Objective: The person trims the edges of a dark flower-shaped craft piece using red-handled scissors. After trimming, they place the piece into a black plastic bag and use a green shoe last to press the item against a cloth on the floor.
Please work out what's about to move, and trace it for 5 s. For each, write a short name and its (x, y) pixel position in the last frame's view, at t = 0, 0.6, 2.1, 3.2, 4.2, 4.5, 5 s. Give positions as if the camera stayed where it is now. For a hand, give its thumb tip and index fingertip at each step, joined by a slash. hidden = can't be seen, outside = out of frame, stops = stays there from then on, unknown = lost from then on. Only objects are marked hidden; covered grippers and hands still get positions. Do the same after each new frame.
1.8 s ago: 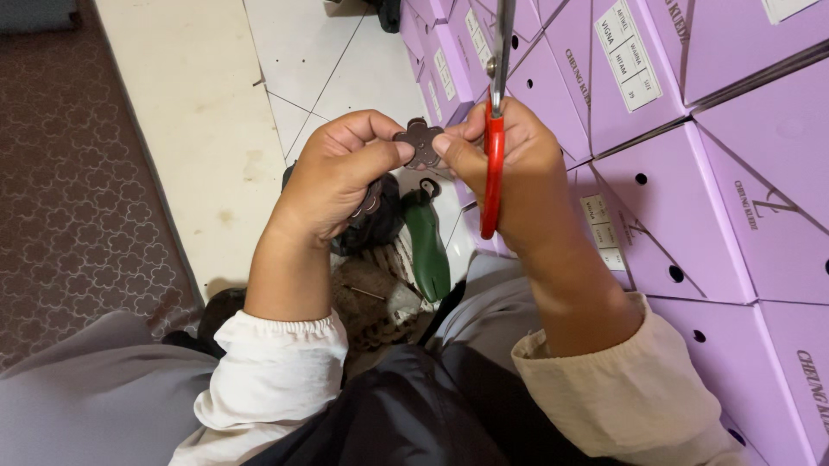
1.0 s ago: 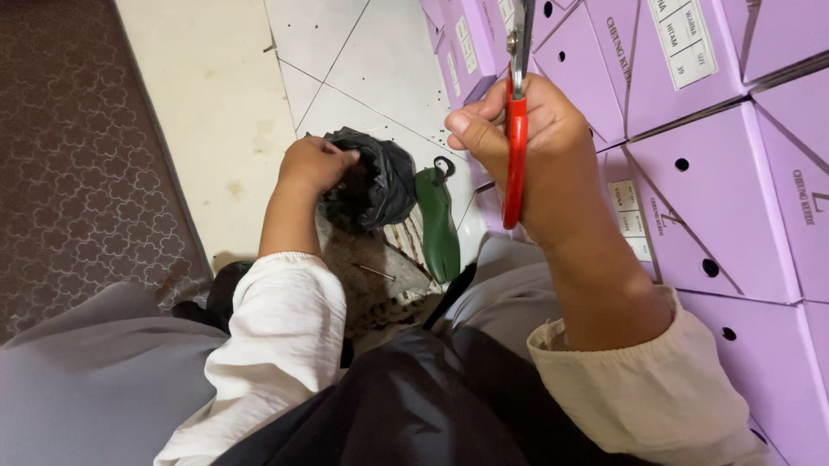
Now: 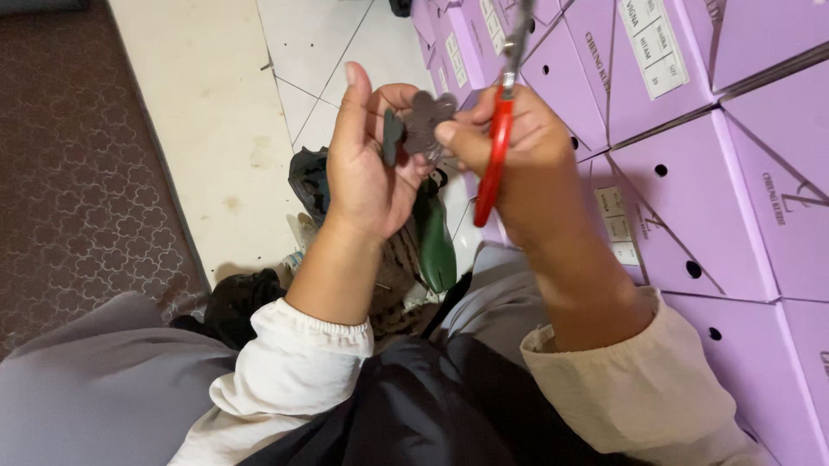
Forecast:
red-handled scissors: (505, 93) (517, 85) (541, 68) (502, 82) (459, 108) (467, 104) (493, 84)
dark flower-shaped piece: (390, 136) (396, 177) hidden hidden hidden hidden hidden
dark flower-shaped piece: (427, 119) (453, 104) (470, 81) (453, 106) (433, 119) (440, 115) (448, 102)
dark flower-shaped piece: (425, 132) (442, 118) (438, 110) (436, 113) (413, 113) (423, 105) (417, 104)
left hand: (353, 77)/(414, 99) (413, 98)/(428, 104) (413, 107)/(424, 75) (424, 117)/(420, 102) (417, 115)/(425, 113) (423, 105)/(424, 107) (415, 102)/(433, 104)
right hand: (445, 135)/(469, 119) (461, 122)/(487, 105) (485, 100)/(508, 90) (460, 125)/(479, 107) (432, 141)/(447, 117) (436, 136)/(451, 112) (457, 123)/(473, 108)

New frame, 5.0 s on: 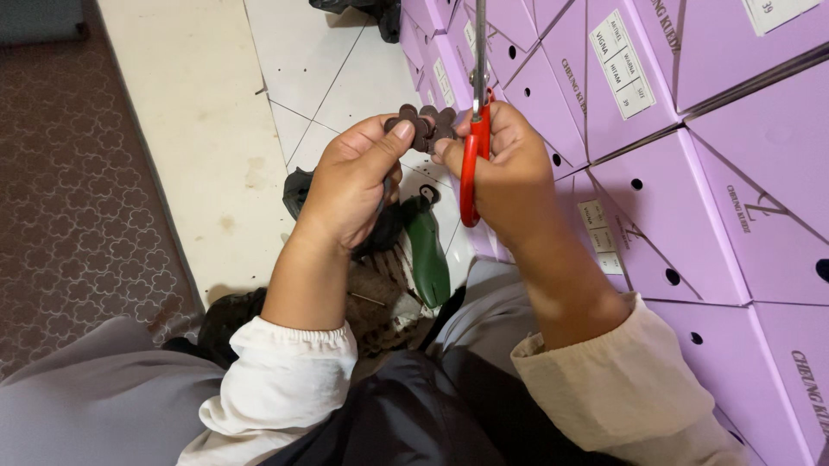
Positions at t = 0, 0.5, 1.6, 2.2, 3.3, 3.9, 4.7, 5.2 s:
red-handled scissors: (479, 109) (488, 110) (428, 149) (496, 108) (490, 111) (513, 104) (494, 112) (486, 113)
dark flower-shaped piece: hidden hidden (387, 166) (411, 137) (422, 144) (430, 137) (417, 138) (412, 139)
dark flower-shaped piece: (438, 126) (429, 135) (395, 109) hidden hidden hidden hidden hidden
dark flower-shaped piece: (408, 127) (421, 132) (389, 106) hidden hidden hidden hidden hidden
left hand: (407, 125)/(423, 127) (420, 137)/(418, 131) (377, 106)/(385, 112) (354, 118)/(365, 112) (421, 151)/(427, 133) (409, 138)/(426, 124) (408, 133)/(422, 135) (401, 129)/(415, 132)
right hand: (446, 145)/(461, 130) (447, 148)/(460, 130) (395, 184)/(412, 167) (441, 148)/(463, 136) (458, 116)/(447, 131) (454, 131)/(475, 123) (437, 143)/(456, 133) (431, 148)/(448, 139)

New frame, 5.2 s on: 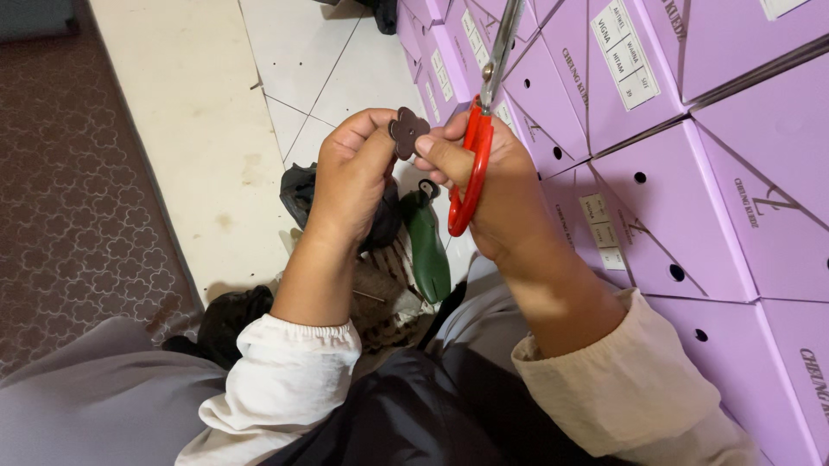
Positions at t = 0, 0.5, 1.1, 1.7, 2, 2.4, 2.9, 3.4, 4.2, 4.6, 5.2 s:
red-handled scissors: (483, 106) (482, 106) (492, 103) (495, 101) (499, 103) (571, 160) (573, 111) (523, 175) (511, 105) (527, 100) (427, 161)
dark flower-shaped piece: (409, 133) (402, 140) (401, 141) (406, 211) (409, 239) (411, 273) hidden hidden (439, 150) (441, 143) (336, 83)
left hand: (396, 123)/(411, 126) (398, 125)/(410, 128) (395, 124)/(404, 123) (378, 104)/(404, 127) (382, 114)/(387, 129) (408, 223)/(403, 222) (412, 257)/(416, 258) (444, 192)/(431, 191) (406, 151)/(420, 158) (406, 143)/(408, 140) (323, 103)/(312, 80)
right hand: (427, 142)/(445, 133) (427, 142)/(444, 134) (438, 138)/(454, 128) (442, 137)/(458, 127) (452, 125)/(465, 123) (534, 124)/(530, 126) (538, 125)/(540, 131) (482, 138)/(489, 133) (454, 149)/(477, 136) (459, 141)/(486, 127) (410, 197)/(454, 192)

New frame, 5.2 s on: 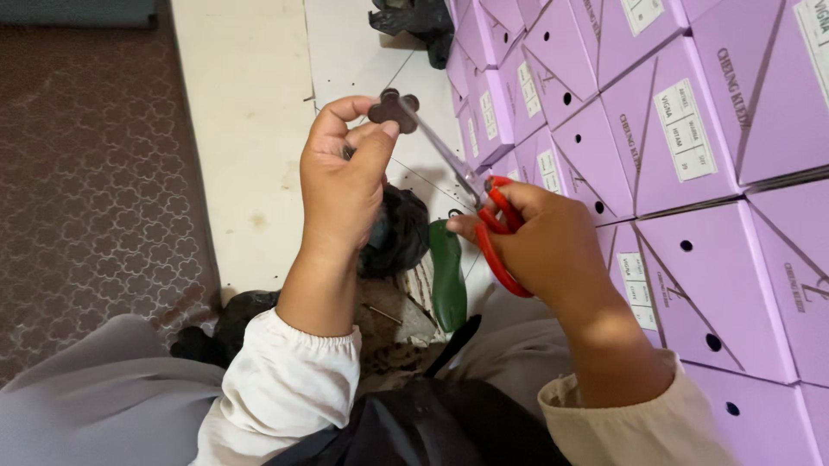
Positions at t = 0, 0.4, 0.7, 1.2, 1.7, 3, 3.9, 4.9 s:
red-handled scissors: (474, 197) (465, 198) (468, 197) (462, 199) (549, 155) (469, 175) (477, 174) (567, 159)
dark flower-shaped piece: (394, 111) (387, 108) (398, 116) (394, 123) (443, 158) (406, 126) (417, 138) (498, 107)
left hand: (389, 130)/(383, 108) (386, 127)/(379, 107) (388, 134)/(383, 119) (382, 133)/(374, 121) (416, 164)/(425, 151) (392, 133)/(404, 130) (409, 147)/(419, 142) (489, 118)/(497, 110)
right hand: (454, 228)/(495, 229) (447, 225)/(490, 217) (454, 223)/(489, 213) (443, 227)/(482, 232) (500, 176)/(489, 190) (443, 217)/(491, 168) (446, 202)/(503, 174) (533, 167)/(564, 197)

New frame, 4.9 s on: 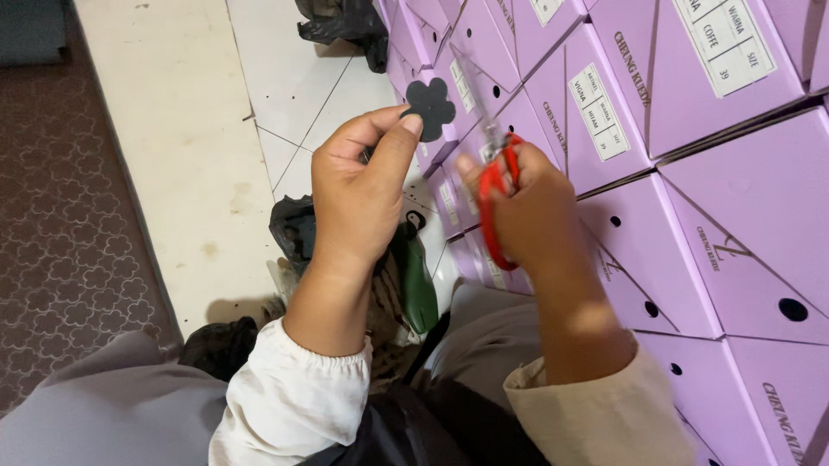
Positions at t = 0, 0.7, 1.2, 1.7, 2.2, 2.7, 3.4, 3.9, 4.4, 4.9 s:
red-handled scissors: (496, 153) (536, 139) (520, 145) (485, 150) (427, 189) (473, 159) (503, 147) (497, 150) (486, 150) (458, 171)
dark flower-shaped piece: (427, 109) (451, 163) (408, 172) hidden hidden hidden hidden hidden hidden hidden
dark flower-shaped piece: hidden hidden hidden hidden (402, 228) (418, 177) (444, 165) (440, 170) (427, 180) (421, 187)
dark flower-shaped piece: hidden hidden hidden hidden (400, 230) (416, 179) (403, 159) (402, 168) (421, 184) (413, 188)
left hand: (410, 123)/(419, 114) (437, 165)/(436, 168) (393, 186)/(390, 184) (348, 162)/(370, 184) (361, 147)/(437, 191) (408, 182)/(428, 165) (376, 156)/(395, 153) (394, 164)/(397, 156) (413, 183)/(420, 175) (417, 197)/(419, 180)
right hand: (465, 164)/(499, 189) (467, 170)/(493, 160) (467, 165)/(491, 161) (443, 177)/(464, 169) (421, 217)/(432, 198) (437, 183)/(456, 165) (456, 168)/(478, 157) (451, 171)/(472, 161) (445, 174)/(465, 166) (427, 191)/(440, 174)

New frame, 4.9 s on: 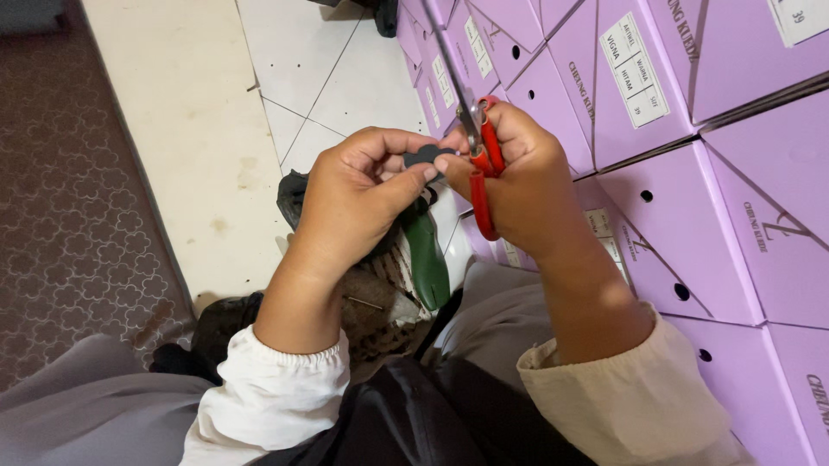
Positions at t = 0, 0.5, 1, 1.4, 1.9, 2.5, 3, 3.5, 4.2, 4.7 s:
red-handled scissors: (474, 140) (512, 103) (501, 109) (446, 135) (526, 92) (494, 123) (565, 156) (475, 141) (428, 134) (378, 243)
black plastic bag: (330, 214) (330, 214) (330, 214) (330, 214) (330, 214) (330, 214) (330, 214) (294, 176) (240, 164) outside
dark flower-shaped piece: (433, 158) (444, 137) (433, 143) (383, 112) (429, 145) (420, 139) hidden hidden hidden hidden
dark flower-shaped piece: (424, 159) (384, 151) (391, 161) (371, 156) hidden hidden hidden hidden hidden hidden
left hand: (428, 169)/(431, 150) (382, 132)/(391, 120) (416, 148)/(418, 144) (375, 120)/(378, 120) (401, 155)/(405, 129) (410, 139)/(427, 132) (337, 188)/(336, 187) (303, 187)/(287, 147) (280, 130)/(278, 123) (96, 77)/(115, 71)
right hand: (440, 163)/(453, 143) (462, 141)/(485, 130) (451, 146)/(472, 135) (432, 170)/(466, 141) (467, 121)/(468, 140) (445, 143)/(469, 132) (513, 144)/(532, 138) (436, 175)/(448, 160) (413, 156)/(414, 133) (367, 241)/(373, 235)

